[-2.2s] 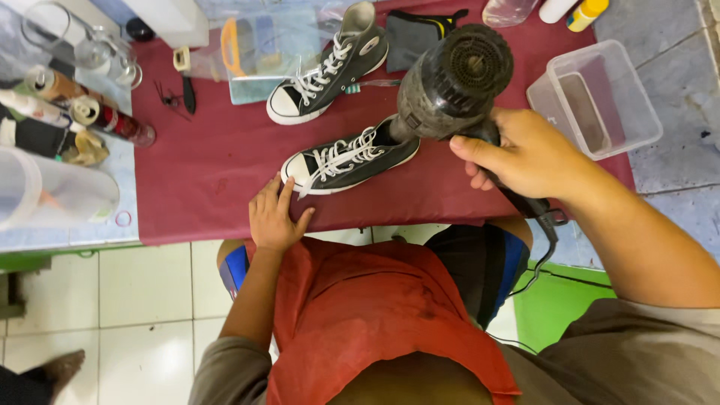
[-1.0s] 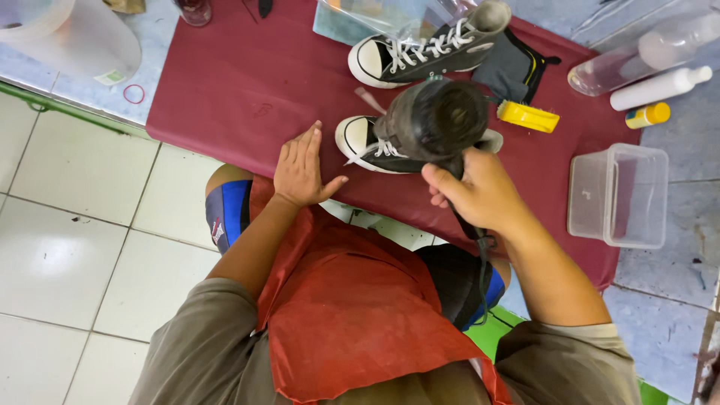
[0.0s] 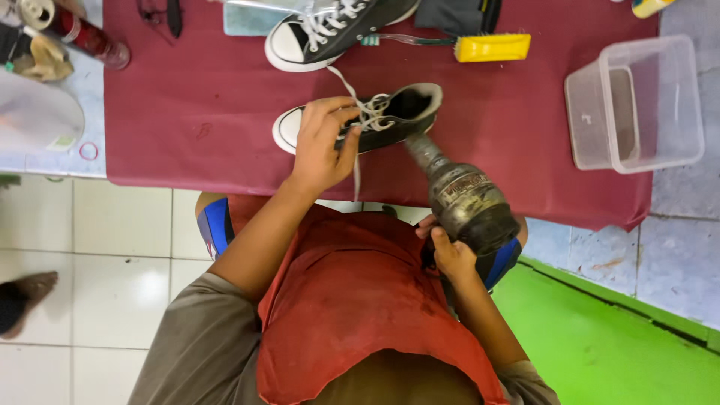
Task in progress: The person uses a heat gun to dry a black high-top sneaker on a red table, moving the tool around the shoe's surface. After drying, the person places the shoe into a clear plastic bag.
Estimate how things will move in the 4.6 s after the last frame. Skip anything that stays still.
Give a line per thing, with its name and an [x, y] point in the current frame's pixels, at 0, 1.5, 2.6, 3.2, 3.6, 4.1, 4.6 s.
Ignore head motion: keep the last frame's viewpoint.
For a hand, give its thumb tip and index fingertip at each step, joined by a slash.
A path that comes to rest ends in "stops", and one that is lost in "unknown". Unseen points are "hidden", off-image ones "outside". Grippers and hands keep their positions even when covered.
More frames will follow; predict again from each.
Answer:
metal heat gun with black handle: [464, 200] [445, 191] [407, 225] [414, 191] [406, 182] [451, 177] [550, 121]
left hand: [360, 135]/[363, 121] [385, 103]/[375, 105] [391, 106]/[387, 113] [410, 84]/[411, 87] [406, 88]/[412, 87] [408, 91]/[416, 93] [397, 81]/[400, 88]
right hand: [439, 232]/[422, 229] [416, 225]/[417, 217] [426, 242]/[413, 236] [411, 227]/[420, 210] [399, 219]/[419, 192] [429, 219]/[443, 196] [500, 185]/[504, 192]

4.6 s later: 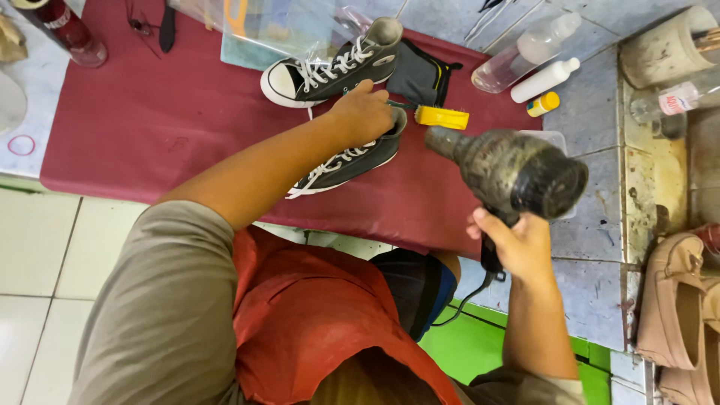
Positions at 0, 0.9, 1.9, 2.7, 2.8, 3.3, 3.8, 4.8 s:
metal heat gun with black handle: [509, 169] [478, 105] [496, 200] [445, 247] [434, 246] [429, 239] [466, 249] [379, 232]
black high-top sneaker: [351, 158] [356, 163] [363, 172] [377, 191] [375, 191] [363, 185] [381, 173] [349, 147]
left hand: [381, 126]/[383, 132] [371, 163]/[368, 163] [361, 168]/[364, 171] [326, 209]/[328, 214] [328, 220]/[330, 217] [364, 257]/[355, 239] [365, 230]/[375, 228] [303, 154]/[291, 116]
right hand: [471, 215]/[472, 222] [462, 165]/[467, 171] [476, 234]/[466, 240] [442, 282]/[428, 274] [434, 284]/[420, 274] [428, 276]/[410, 273] [457, 283]/[437, 276] [357, 257]/[377, 244]

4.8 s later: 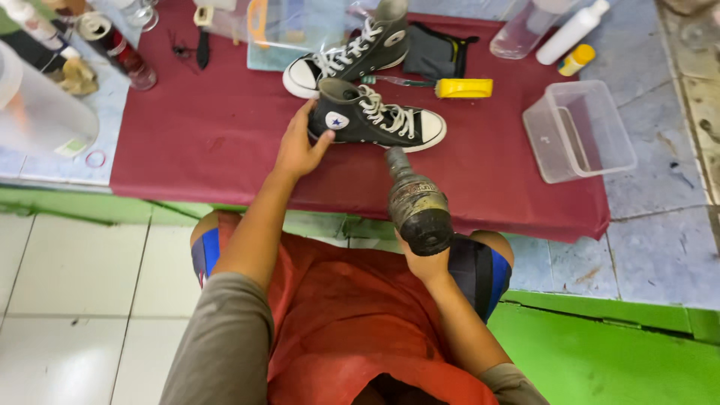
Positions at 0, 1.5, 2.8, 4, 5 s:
metal heat gun with black handle: [416, 206] [418, 209] [399, 196] [405, 194] [416, 191]
left hand: [332, 134]/[317, 100] [313, 125]/[314, 115] [300, 116]/[315, 112] [283, 123]/[291, 90] [281, 126]/[289, 93]
right hand: [397, 234]/[416, 218] [415, 228]/[423, 213] [373, 229]/[385, 216] [384, 227]/[390, 209] [395, 223]/[399, 226]

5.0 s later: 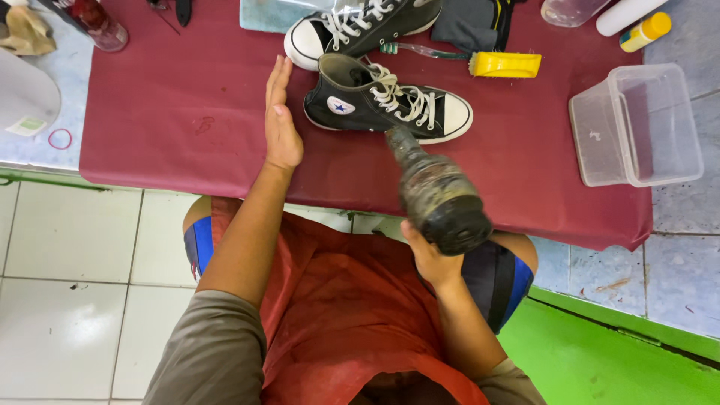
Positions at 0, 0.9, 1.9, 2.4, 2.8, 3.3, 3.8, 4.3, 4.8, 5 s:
metal heat gun with black handle: [436, 195] [406, 11] [394, 16] [440, 163] [408, 205] [489, 183] [510, 131] [452, 220] [466, 264] [502, 289]
black high-top sneaker: [382, 104] [382, 104] [382, 104] [382, 104] [382, 104] [382, 104] [381, 104] [388, 94] [415, 108] [429, 120]
left hand: [278, 114]/[289, 67] [339, 136]/[329, 83] [336, 135]/[329, 83] [322, 103]/[327, 87] [319, 104]/[328, 94] [309, 105]/[319, 95] [306, 102]/[312, 84] [343, 173]/[348, 166] [393, 163]/[384, 143] [436, 192]/[410, 186]
right hand: [409, 230]/[413, 232] [408, 95]/[419, 85] [398, 93]/[414, 87] [423, 207]/[438, 199] [406, 244]/[432, 197] [455, 218]/[459, 215] [483, 175]/[483, 188] [423, 253]/[412, 266] [448, 222]/[470, 225] [480, 257]/[483, 235]

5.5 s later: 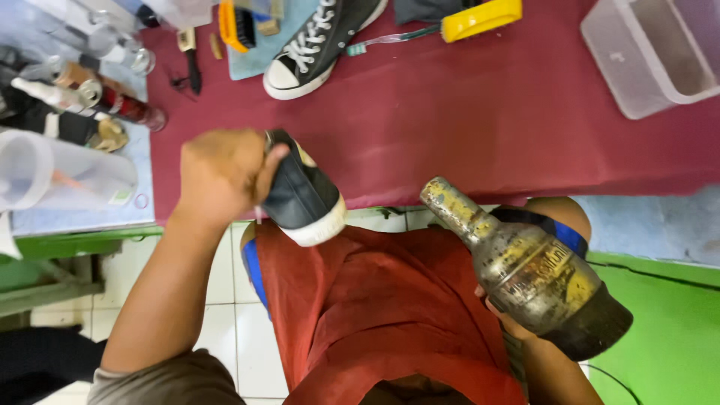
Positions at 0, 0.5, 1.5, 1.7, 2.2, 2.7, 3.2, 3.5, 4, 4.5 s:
metal heat gun with black handle: [531, 276] [445, 222] [412, 236] [413, 232] [417, 225] [434, 215] [434, 217] [445, 208] [458, 200] [464, 192]
black high-top sneaker: [298, 189] [305, 152] [307, 164] [311, 160] [334, 142] [361, 127] [368, 122] [364, 123] [356, 127] [327, 156]
left hand: [291, 155]/[257, 172] [312, 131]/[299, 159] [304, 117]/[337, 163] [297, 109]/[336, 156] [267, 108]/[327, 133] [310, 145]/[333, 144] [287, 138]/[331, 131] [282, 140]/[331, 131] [280, 153]/[335, 144] [315, 218]/[317, 208]
right hand: [501, 274]/[483, 301] [430, 267]/[427, 253] [401, 230]/[397, 216] [403, 225]/[391, 210] [406, 236]/[397, 216] [416, 260]/[437, 218] [424, 258]/[428, 228] [435, 242]/[432, 255] [450, 231]/[446, 250] [469, 231]/[467, 246]

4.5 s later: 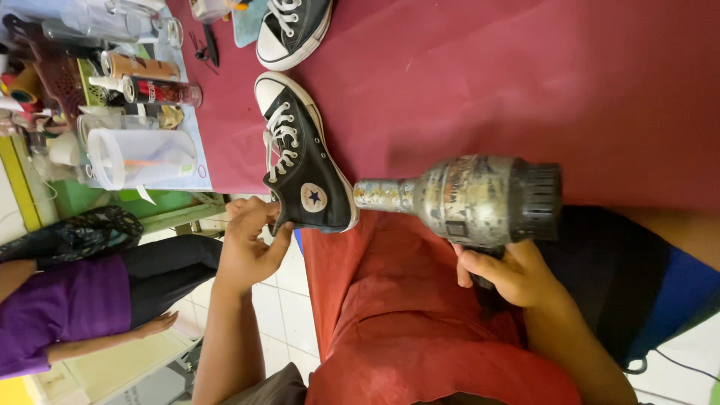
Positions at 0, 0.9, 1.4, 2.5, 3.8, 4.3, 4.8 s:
metal heat gun with black handle: [470, 202] [500, 268] [438, 239] [361, 254] [588, 88] [506, 136] [506, 136]
black high-top sneaker: [302, 158] [341, 127] [356, 121] stops
left hand: [289, 229]/[290, 220] [254, 170]/[271, 172] [272, 163]/[280, 167] [279, 165]/[285, 153] [279, 167]/[289, 154] [197, 225]/[202, 168] outside
right hand: [462, 261]/[460, 276] [474, 303]/[475, 286] [443, 273]/[450, 236] [397, 237]/[404, 234] [590, 159]/[670, 113] [618, 295]/outside outside/[216, 355]

